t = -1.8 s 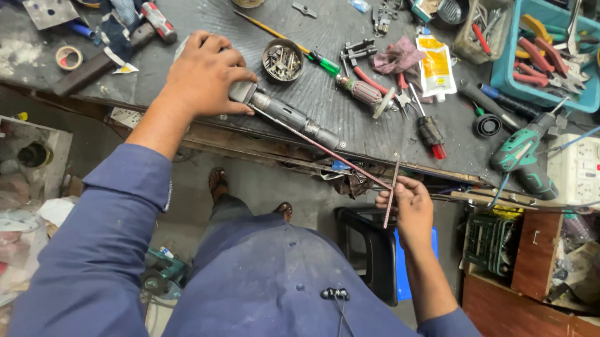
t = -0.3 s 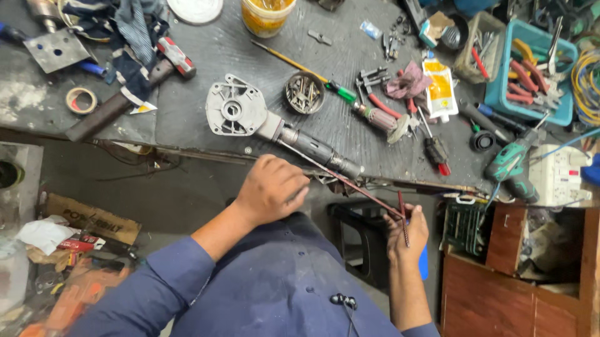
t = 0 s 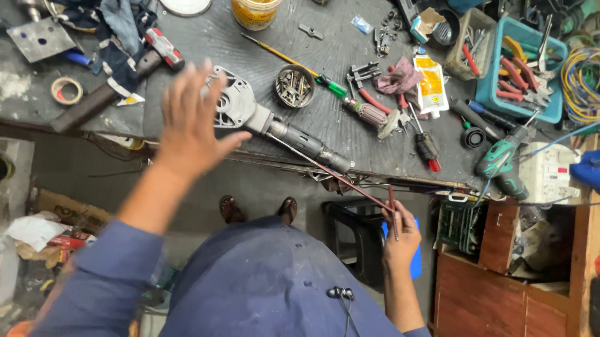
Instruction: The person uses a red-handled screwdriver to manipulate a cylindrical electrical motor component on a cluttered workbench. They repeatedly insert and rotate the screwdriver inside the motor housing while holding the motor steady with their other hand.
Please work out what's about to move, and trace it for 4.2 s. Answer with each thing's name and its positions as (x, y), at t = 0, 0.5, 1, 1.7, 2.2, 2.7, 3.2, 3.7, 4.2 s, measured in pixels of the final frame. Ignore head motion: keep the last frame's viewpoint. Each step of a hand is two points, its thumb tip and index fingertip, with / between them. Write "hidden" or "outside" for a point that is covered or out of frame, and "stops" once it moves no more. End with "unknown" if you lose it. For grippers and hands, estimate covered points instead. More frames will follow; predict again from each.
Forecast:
red T-handle screwdriver: (339, 177) (337, 179) (334, 173) (334, 179) (329, 180) (330, 170) (334, 179) (327, 176) (330, 171)
left hand: (245, 135)/(221, 78) (212, 126)/(246, 68) (234, 139)/(257, 63) (268, 107)/(259, 84) stops
right hand: (397, 211)/(395, 201) (387, 213)/(390, 204) (396, 199)/(384, 203) (384, 210)/(392, 198) (392, 212)/(395, 201) (393, 195)/(388, 206) (381, 218)/(396, 201) (392, 197)/(373, 201) (386, 197)/(375, 205)

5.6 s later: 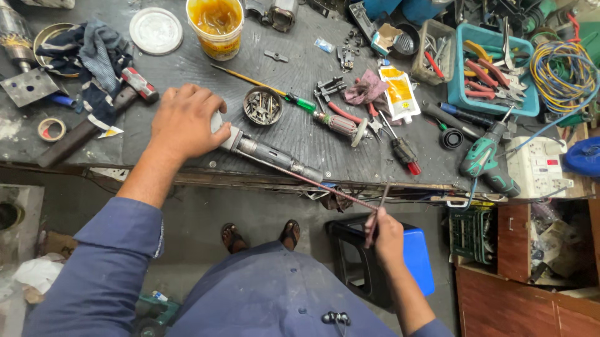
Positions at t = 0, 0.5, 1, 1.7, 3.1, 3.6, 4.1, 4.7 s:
red T-handle screwdriver: (321, 186) (314, 192) (314, 193) (318, 191) (304, 192) stops
right hand: (385, 205)/(371, 220) (371, 231)/(365, 217) (372, 208)/(362, 227) (378, 219)/(383, 213) (363, 222)/(366, 214) (374, 226)/(381, 212) (370, 215)/(368, 221) (362, 225)/(367, 206)

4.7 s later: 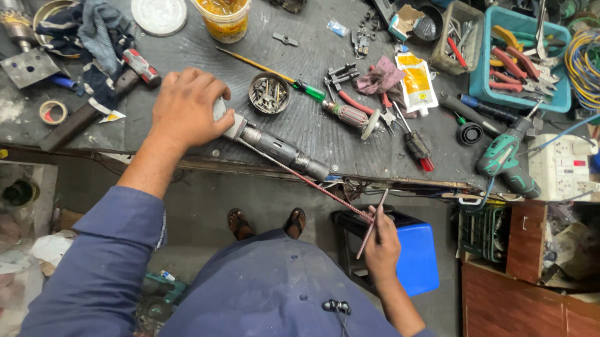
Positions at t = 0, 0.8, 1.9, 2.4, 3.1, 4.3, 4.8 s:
red T-handle screwdriver: (317, 186) (310, 192) (320, 180) (312, 189) (307, 187) (307, 172) (303, 175)
left hand: (234, 112)/(226, 94) (232, 116)/(224, 99) (235, 113)/(227, 94) (235, 111)/(227, 93) (233, 113)/(225, 96) (244, 157)/(248, 122) (226, 136)/(232, 97)
right hand: (371, 222)/(377, 203) (352, 213)/(356, 228) (363, 216)/(366, 219) (355, 221)/(365, 223) (349, 225)/(359, 226) (351, 207)/(377, 210) (362, 202)/(374, 214)

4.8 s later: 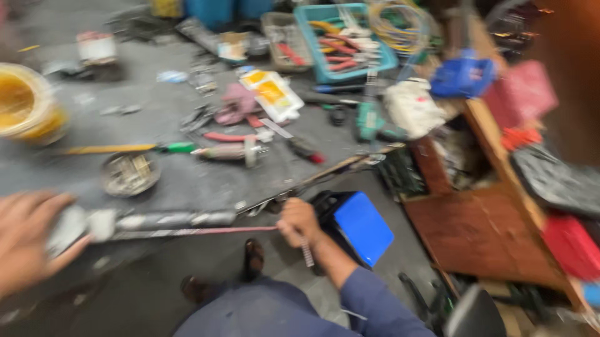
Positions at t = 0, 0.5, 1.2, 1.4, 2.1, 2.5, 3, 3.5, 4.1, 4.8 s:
red T-handle screwdriver: (211, 231) (237, 224) (241, 238) (241, 241) (219, 233) (242, 217) (235, 217) (240, 213) stops
grey metal motor housing with cylindrical barrel: (112, 224) (114, 222) (112, 225) (115, 227) (107, 231) (110, 232) (103, 234) (109, 230) (108, 229) (106, 224)
left hand: (101, 243)/(86, 201) (87, 234)/(61, 199) (87, 236)/(62, 199) (87, 237)/(62, 200) (89, 252)/(79, 195) (97, 240)/(64, 184) (211, 239)/(209, 216) (228, 224)/(223, 216) (223, 223)/(223, 215) (216, 226)/(215, 221)
right hand: (278, 224)/(294, 227) (286, 219)/(298, 229) (287, 235)/(306, 246) (285, 241)/(306, 250) (273, 230)/(290, 238) (292, 229)/(306, 234) (284, 226)/(300, 229) (279, 215)/(287, 222) (281, 212)/(289, 221) (308, 206)/(298, 207)

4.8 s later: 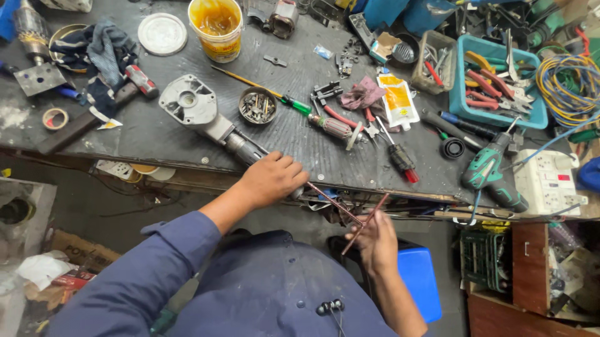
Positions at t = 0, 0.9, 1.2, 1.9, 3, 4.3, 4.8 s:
left hand: (295, 182)/(297, 178) (287, 187)/(290, 183) stops
right hand: (380, 214)/(370, 211) (358, 233)/(353, 234) (365, 241)/(357, 246) (355, 240)/(364, 227) (355, 226)/(355, 232) (362, 235)/(366, 230) (365, 232)/(370, 228)

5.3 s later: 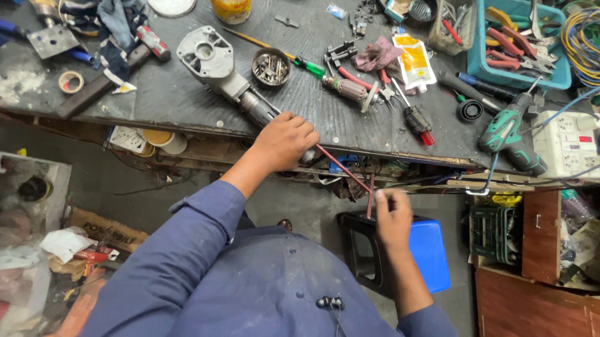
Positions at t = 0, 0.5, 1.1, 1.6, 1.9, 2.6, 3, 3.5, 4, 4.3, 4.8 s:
right hand: (380, 190)/(380, 193) (378, 184)/(372, 196) (366, 186)/(361, 191) (369, 177)/(361, 189) (375, 187)/(375, 183) (368, 198)/(374, 187) (373, 183)/(366, 196) (363, 188)/(355, 188) (372, 184)/(362, 200) (374, 194)/(387, 180) (368, 197)/(372, 189)

